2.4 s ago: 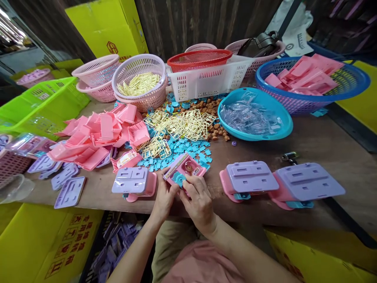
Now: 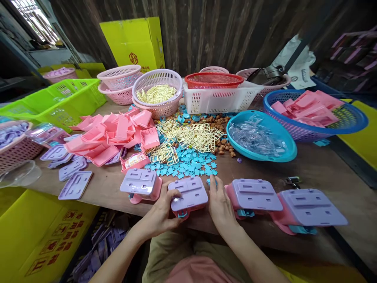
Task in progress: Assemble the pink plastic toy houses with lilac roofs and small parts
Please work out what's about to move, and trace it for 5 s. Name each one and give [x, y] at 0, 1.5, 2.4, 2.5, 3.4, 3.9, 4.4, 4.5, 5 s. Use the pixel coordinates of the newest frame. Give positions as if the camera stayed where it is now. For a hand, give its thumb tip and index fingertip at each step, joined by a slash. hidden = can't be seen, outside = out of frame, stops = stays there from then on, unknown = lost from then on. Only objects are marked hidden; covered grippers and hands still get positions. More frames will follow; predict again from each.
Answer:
pink toy house with lilac roof: [188, 196] [191, 186] stops
left hand: [180, 218]/[181, 197] [132, 196]/[135, 172] [126, 192]/[129, 180] [127, 192]/[130, 180] [130, 189]/[131, 182] [135, 192]/[131, 181] [134, 192]/[131, 181] [135, 193]/[131, 181] [135, 205]/[124, 171]
right hand: [214, 190]/[206, 180] [142, 199]/[141, 186] [138, 202]/[138, 197] [137, 202]/[136, 196] [136, 198]/[132, 201] [142, 188]/[148, 175] [139, 188]/[149, 171] [140, 187]/[150, 171] [160, 199]/[158, 175]

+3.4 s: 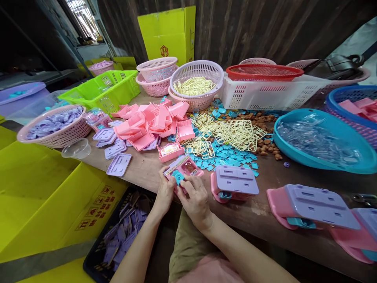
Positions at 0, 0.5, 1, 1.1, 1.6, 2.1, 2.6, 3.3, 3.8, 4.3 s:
pink toy house with lilac roof: [183, 173] [183, 173] [184, 173] [184, 173] [182, 179] [196, 175] [189, 171] stops
pink toy house with lilac roof: [235, 183] [235, 183] [235, 183] [235, 183] [235, 183] [224, 184] [225, 185] [220, 186] [226, 187] [221, 183]
pink toy house with lilac roof: [312, 208] [312, 208] [312, 208] [312, 208] [312, 208] [312, 208] [273, 201] [262, 198] stops
pink toy house with lilac roof: [361, 234] [361, 234] [361, 234] [361, 234] [361, 234] [361, 234] [361, 234] [358, 232] [309, 212] [303, 210]
left hand: [173, 175]/[170, 169] [178, 178]/[170, 168] [176, 178]/[170, 168] [177, 179]/[171, 168] [177, 191]/[166, 157] [202, 187]/[200, 160] [216, 192]/[218, 167] [218, 196]/[220, 171] [246, 210]/[244, 171] [269, 217]/[268, 184]
right hand: [181, 184]/[177, 186] [186, 176]/[191, 164] [181, 175]/[190, 160] [182, 175]/[191, 161] [208, 189]/[207, 165] [222, 200]/[226, 167] [272, 213]/[270, 182] outside/[361, 203] [315, 202]/[309, 190] [303, 198]/[298, 186]

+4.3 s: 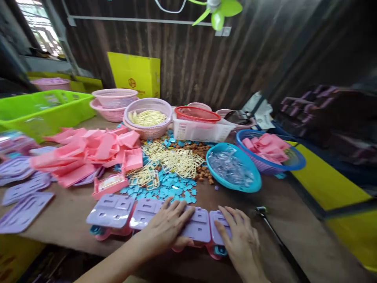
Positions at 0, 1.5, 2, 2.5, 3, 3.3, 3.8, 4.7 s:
left hand: [194, 246]/[195, 210] [205, 244]/[203, 207] [177, 200]/[182, 186] [159, 171]/[164, 173] [165, 165]/[166, 164] [166, 168]/[163, 166] [169, 166]/[166, 164] [164, 166]/[162, 167]
right hand: [218, 220]/[218, 208] [227, 217]/[222, 209] [222, 196]/[214, 186] [215, 193]/[208, 194] unknown

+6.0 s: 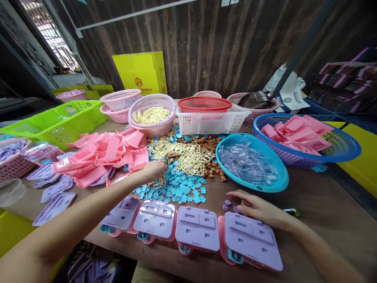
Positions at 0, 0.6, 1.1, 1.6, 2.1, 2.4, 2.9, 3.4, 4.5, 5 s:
pink toy house with lilac roof: [250, 241] [250, 241] [250, 241] [250, 241] [252, 244] [259, 236] [291, 256] [295, 256] [298, 258] [304, 267]
small purple knob: [236, 209] [234, 209] [228, 219] [230, 207] [279, 275] [284, 282] outside outside hidden hidden
small purple knob: hidden hidden hidden [193, 183] [206, 191] [214, 196] [229, 205] stops
right hand: [235, 206]/[225, 195] [233, 210]/[222, 203] [233, 223]/[221, 215] [233, 213]/[223, 204] [279, 276]/[268, 269] outside/[277, 275] outside outside outside outside

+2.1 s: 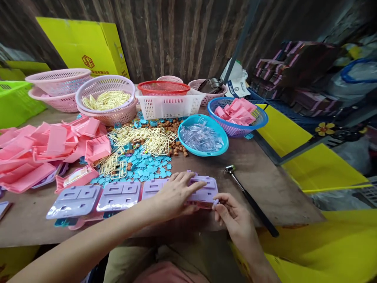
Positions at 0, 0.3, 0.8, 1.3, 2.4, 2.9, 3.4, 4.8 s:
pink toy house with lilac roof: [202, 192] [208, 187] [227, 192] [228, 191] [229, 191] [232, 195] [232, 193] [204, 211]
small purple knob: [215, 203] [221, 208] [235, 208] [236, 206] hidden hidden hidden hidden
small purple knob: [171, 166] [177, 168] [189, 172] stops
left hand: [198, 205]/[203, 188] [209, 196]/[215, 181] [227, 194]/[229, 179] [228, 190]/[229, 176] [233, 196]/[231, 180] [236, 208]/[237, 189] [233, 208]/[238, 190] [187, 188]/[187, 184]
right hand: [214, 202]/[211, 203] [222, 208]/[218, 206] [240, 210]/[234, 206] [241, 208]/[234, 206] [236, 210]/[234, 220] [232, 219]/[230, 228] [253, 189]/[248, 181] [196, 170]/[195, 171]

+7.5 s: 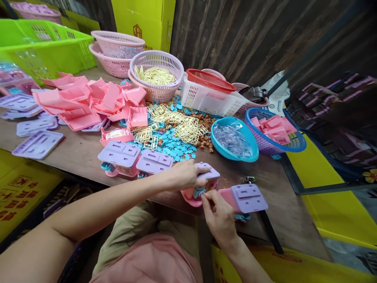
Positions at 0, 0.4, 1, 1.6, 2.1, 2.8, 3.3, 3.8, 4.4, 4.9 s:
pink toy house with lilac roof: [120, 157] [120, 157] [120, 157] [120, 157] [120, 157] [120, 157] [120, 157] [122, 156] [122, 160] [117, 164]
pink toy house with lilac roof: [155, 164] [155, 164] [164, 168] [160, 171] [161, 171] [160, 171] [159, 171] [154, 176] stops
small purple knob: hidden [209, 170] [209, 162] [164, 171] [164, 175] [165, 175] hidden hidden hidden hidden
small purple knob: hidden [209, 169] [209, 169] [209, 169] [209, 169] [209, 169] [209, 169] [208, 171] [147, 164] [115, 163]
left hand: [207, 183]/[210, 171] [179, 193]/[199, 170] [172, 164]/[174, 151] [171, 163]/[172, 152] [172, 162]/[173, 154] [174, 160]/[173, 155] [171, 164]/[173, 156] [136, 175]/[153, 152] [118, 155]/[124, 141] [117, 152]/[122, 145]
right hand: [205, 196]/[204, 204] [221, 171]/[212, 166] [207, 163]/[206, 162] [167, 170]/[167, 176] [166, 175]/[167, 182] [167, 175]/[167, 181] [162, 178]/[159, 183] [211, 170]/[207, 170] [143, 165]/[143, 164] [112, 165]/[111, 169]

